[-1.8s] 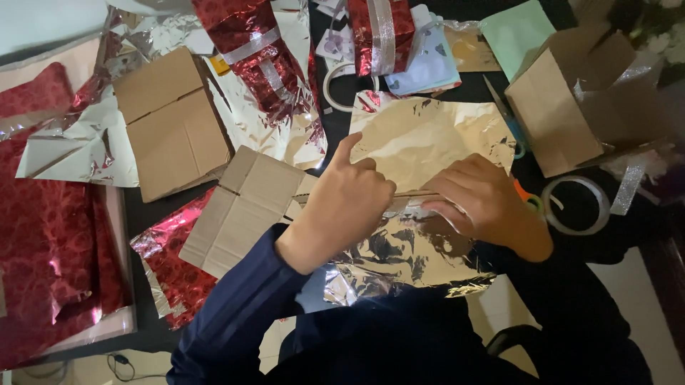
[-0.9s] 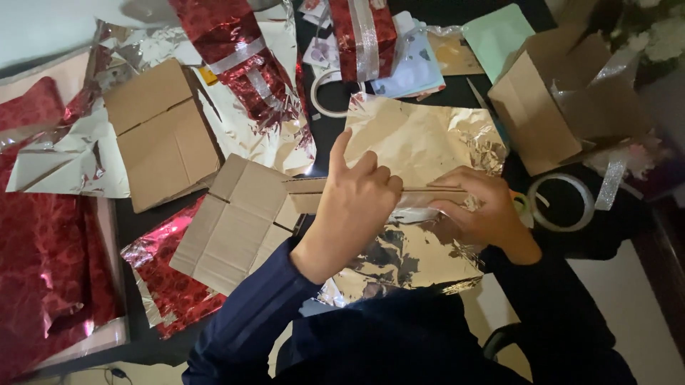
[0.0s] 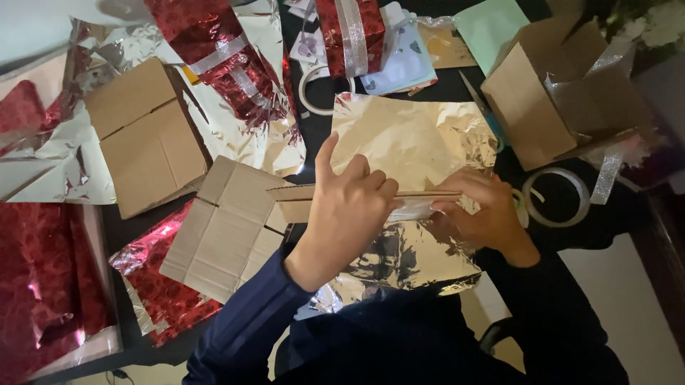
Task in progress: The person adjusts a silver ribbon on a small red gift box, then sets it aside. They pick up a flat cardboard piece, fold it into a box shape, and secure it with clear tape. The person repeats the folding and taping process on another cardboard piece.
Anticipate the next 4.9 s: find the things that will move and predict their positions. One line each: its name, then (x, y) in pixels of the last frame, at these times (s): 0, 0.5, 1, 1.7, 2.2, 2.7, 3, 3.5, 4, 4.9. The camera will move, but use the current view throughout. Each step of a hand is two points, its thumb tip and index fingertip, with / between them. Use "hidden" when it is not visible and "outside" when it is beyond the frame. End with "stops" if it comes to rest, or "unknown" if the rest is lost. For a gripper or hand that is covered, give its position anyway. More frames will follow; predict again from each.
flattened brown cardboard box: (381, 203) (383, 206) (376, 208) (367, 206) (363, 208) (363, 212) (360, 211) (362, 205) (363, 204) (368, 207)
left hand: (391, 206)/(386, 189) (414, 216)/(398, 173) (326, 222)/(307, 195) (323, 221)/(273, 189) (326, 221)/(300, 206) (321, 225)/(295, 207) (320, 224)/(293, 206) (318, 226)/(293, 205) (327, 229)/(289, 192) (324, 236)/(302, 224)
right hand: (432, 202)/(429, 195) (416, 196)/(412, 187) (410, 191)/(407, 186) (359, 210)/(358, 196) (355, 216)/(360, 203) (340, 207)/(344, 209) (338, 206)/(343, 209) (332, 200)/(341, 211) (337, 196)/(350, 204) (332, 222)/(336, 212)

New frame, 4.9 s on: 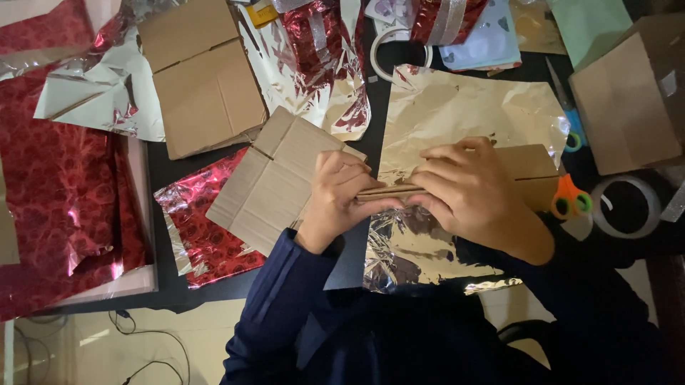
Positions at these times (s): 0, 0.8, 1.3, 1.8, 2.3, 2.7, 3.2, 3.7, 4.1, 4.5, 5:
flattened brown cardboard box: (455, 184) (455, 191) (457, 197) (457, 193) (461, 193) (463, 202) (460, 176) (454, 194) (467, 192) (458, 213) (483, 180)
left hand: (402, 207)/(378, 191) (403, 204)/(391, 194) (413, 214)/(412, 188) (416, 208)/(413, 190) (425, 207)/(416, 183) (425, 207)/(423, 208) (408, 201)/(410, 202) (411, 208)/(416, 205) (434, 221)/(427, 202) (414, 234)/(423, 219) (436, 226)/(425, 208)
right hand: (408, 195)/(415, 184) (420, 206)/(436, 163) (421, 202)/(443, 197) (476, 228)/(464, 177) (472, 204)/(469, 185) (508, 237)/(513, 186) (516, 192)/(510, 197) (510, 232)/(493, 226) (489, 232)/(482, 232) (477, 253)/(469, 250) (469, 230)/(567, 213)

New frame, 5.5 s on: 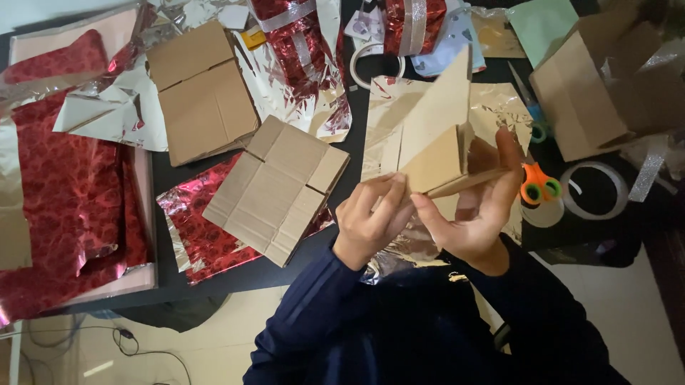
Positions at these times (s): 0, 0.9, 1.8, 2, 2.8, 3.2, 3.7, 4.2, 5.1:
flattened brown cardboard box: (439, 139) (428, 135) (400, 138) (396, 143) (406, 182) (408, 187) (420, 182) (426, 179) (427, 179)
left hand: (410, 189)/(402, 179) (407, 209)/(399, 181) (350, 176)/(347, 152) (354, 180)/(355, 159) (356, 167)/(354, 159) (395, 175)/(390, 165) (394, 171)/(387, 163) (401, 170)/(411, 163) (415, 166)/(409, 173)
right hand: (416, 192)/(502, 136) (404, 182)/(445, 140) (429, 153)/(452, 117) (428, 154)/(443, 119) (421, 170)/(409, 151) (413, 172)/(404, 154) (444, 175)/(443, 160) (443, 176)/(447, 162) (446, 162)/(453, 166)

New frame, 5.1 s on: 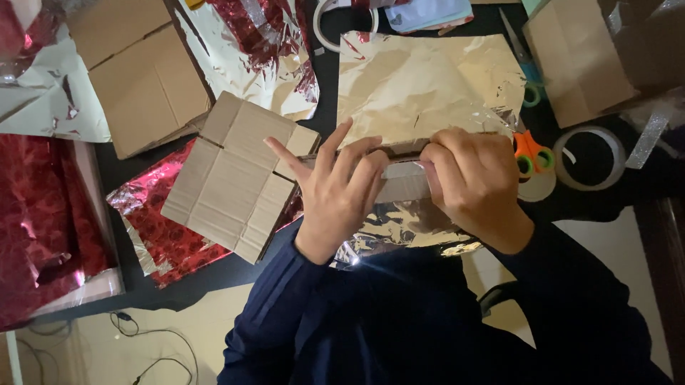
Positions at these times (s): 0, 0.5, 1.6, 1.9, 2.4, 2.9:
flattened brown cardboard box: (401, 171) (409, 170) (413, 160) stops
left hand: (387, 156)/(380, 165) (387, 157)/(381, 165) (399, 177)/(365, 177) (401, 179)/(373, 166) (404, 182)/(386, 150) (401, 172)/(374, 154)
right hand: (422, 152)/(431, 153) (434, 151)/(437, 141) (435, 162)/(437, 175) (429, 182)/(435, 177) (449, 169)/(463, 105) (439, 172)/(444, 143)

